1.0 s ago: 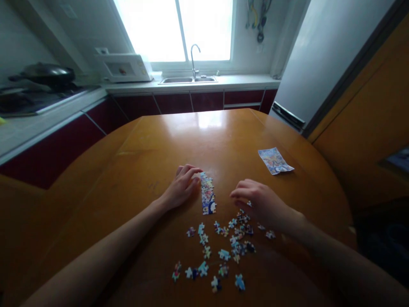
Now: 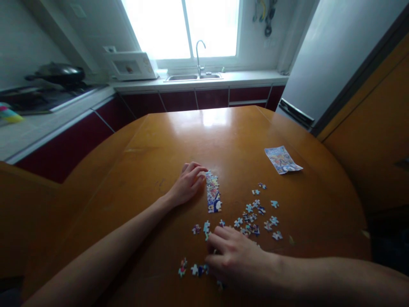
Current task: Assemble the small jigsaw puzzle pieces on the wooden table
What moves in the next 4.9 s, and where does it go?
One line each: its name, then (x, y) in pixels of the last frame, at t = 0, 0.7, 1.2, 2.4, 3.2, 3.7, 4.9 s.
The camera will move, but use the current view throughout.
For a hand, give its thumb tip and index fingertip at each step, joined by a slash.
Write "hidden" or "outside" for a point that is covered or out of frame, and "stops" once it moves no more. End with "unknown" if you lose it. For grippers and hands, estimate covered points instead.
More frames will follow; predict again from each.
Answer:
light blue jigsaw piece: hidden (228, 198) (234, 200) stops
light blue jigsaw piece: (206, 226) (206, 226) (206, 226) (206, 226) (206, 226) (206, 226) (215, 167)
right hand: (209, 271)/(215, 266) (229, 197)/(227, 198) (239, 199)/(234, 201) (276, 193)/(274, 195) (256, 194)/(252, 197) (219, 232)/(205, 225) (217, 167)/(216, 168)

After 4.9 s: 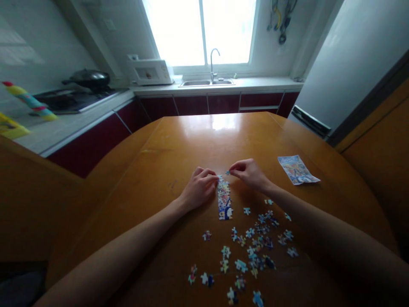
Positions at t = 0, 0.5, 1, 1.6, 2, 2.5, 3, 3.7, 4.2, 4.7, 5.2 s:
light blue jigsaw piece: (228, 172) (222, 177) (222, 176) (222, 176) (223, 176) (222, 175) (223, 175) (251, 165) (288, 194) stops
left hand: (216, 183)/(221, 182) (216, 185)/(222, 183) (215, 185)/(222, 182) (215, 185)/(222, 182) (216, 184)/(222, 183) (216, 183)/(222, 181) (217, 183)/(222, 182) (213, 184)/(221, 179) (216, 181)/(220, 175) stops
right hand: (230, 172)/(228, 173) (227, 176)/(223, 176) (227, 176)/(224, 177) (227, 176)/(224, 177) (227, 176)/(223, 176) (226, 176)/(223, 176) (227, 174)/(224, 174) (253, 164)/(252, 166) (287, 192)/(286, 193) (290, 190)/(289, 191) (284, 200)/(280, 203)

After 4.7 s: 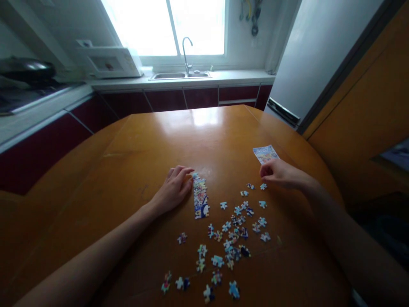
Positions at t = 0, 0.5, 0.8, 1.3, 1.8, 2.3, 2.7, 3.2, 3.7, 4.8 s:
light blue jigsaw piece: (217, 261) (217, 261) (217, 261) (217, 261) (217, 261) (217, 263) (207, 211) (200, 172) stops
left hand: (191, 180)/(195, 173) (192, 180)/(195, 173) (192, 181)/(196, 174) (193, 181)/(196, 175) (193, 181)/(197, 175) (193, 181)/(197, 174) (193, 181)/(198, 179) (193, 184)/(201, 181) (194, 184)/(201, 180) (194, 180)/(200, 174)
right hand: (265, 180)/(264, 182) (258, 192)/(254, 194) (247, 197)/(246, 204) (228, 223)/(230, 230) (220, 265)/(226, 257) (221, 264)/(222, 259) (219, 221)/(218, 226) (203, 172)/(202, 172) (203, 175)/(202, 175) (210, 147)/(208, 153)

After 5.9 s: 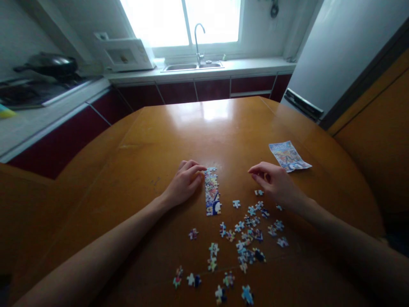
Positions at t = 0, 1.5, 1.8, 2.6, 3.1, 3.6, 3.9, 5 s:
pale blue jigsaw piece: (240, 226) (240, 226) (240, 226) (239, 227) (236, 217) (234, 210) (236, 212) (237, 220)
right hand: (252, 176)/(249, 176) (249, 186)/(244, 187) (245, 200)/(243, 206) (241, 224)/(244, 229) (240, 218)/(242, 221) (242, 212)/(237, 213) (241, 215)/(240, 214) (240, 247)/(245, 250)

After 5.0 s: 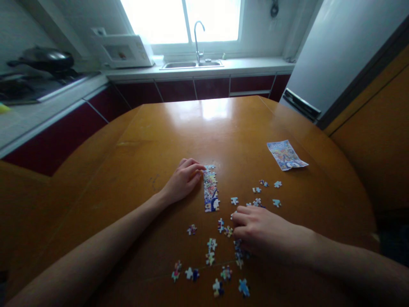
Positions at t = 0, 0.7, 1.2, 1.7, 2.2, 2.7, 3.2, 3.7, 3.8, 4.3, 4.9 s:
pale blue jigsaw piece: (237, 243) (241, 203) (215, 167) (210, 168) (211, 168) (211, 168) (211, 168) (211, 168) (212, 165) stops
left hand: (201, 172)/(206, 172) (203, 174)/(207, 175) (201, 176)/(209, 176) (201, 177)/(209, 178) (201, 177)/(209, 177) (202, 179)/(212, 172) (203, 179)/(213, 172) (204, 178)/(212, 171) (204, 178)/(212, 170) (202, 177)/(208, 171) (211, 213)/(220, 203)
right hand: (238, 242)/(242, 245) (239, 206)/(242, 205) (216, 168)/(216, 167) (212, 169)/(211, 170) (211, 170)/(213, 169) (212, 171)/(216, 167) (219, 168)/(212, 171) (220, 166)/(213, 170) (224, 161)/(216, 164) (247, 179)/(239, 180) (239, 198)/(228, 200)

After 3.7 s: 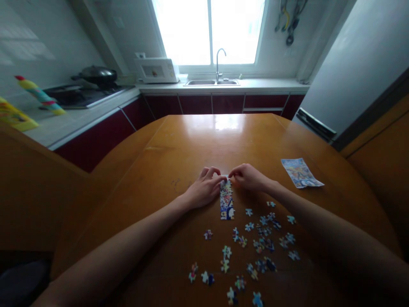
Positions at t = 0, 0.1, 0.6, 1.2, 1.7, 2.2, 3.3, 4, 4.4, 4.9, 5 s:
left hand: (221, 186)/(229, 180) (221, 185)/(228, 179) (219, 184)/(225, 180) (227, 220)/(236, 211) (229, 214)/(236, 206) (228, 206)/(238, 198) (225, 196)/(235, 195) stops
right hand: (237, 176)/(229, 179) (240, 171)/(232, 174) (264, 191)/(255, 191) (254, 209)/(243, 210) (251, 215)/(246, 217) (267, 196)/(262, 196) (284, 192)/(281, 192) (281, 209)/(280, 213) (275, 232)/(278, 237) (269, 262)/(264, 261) (269, 265)/(265, 266)

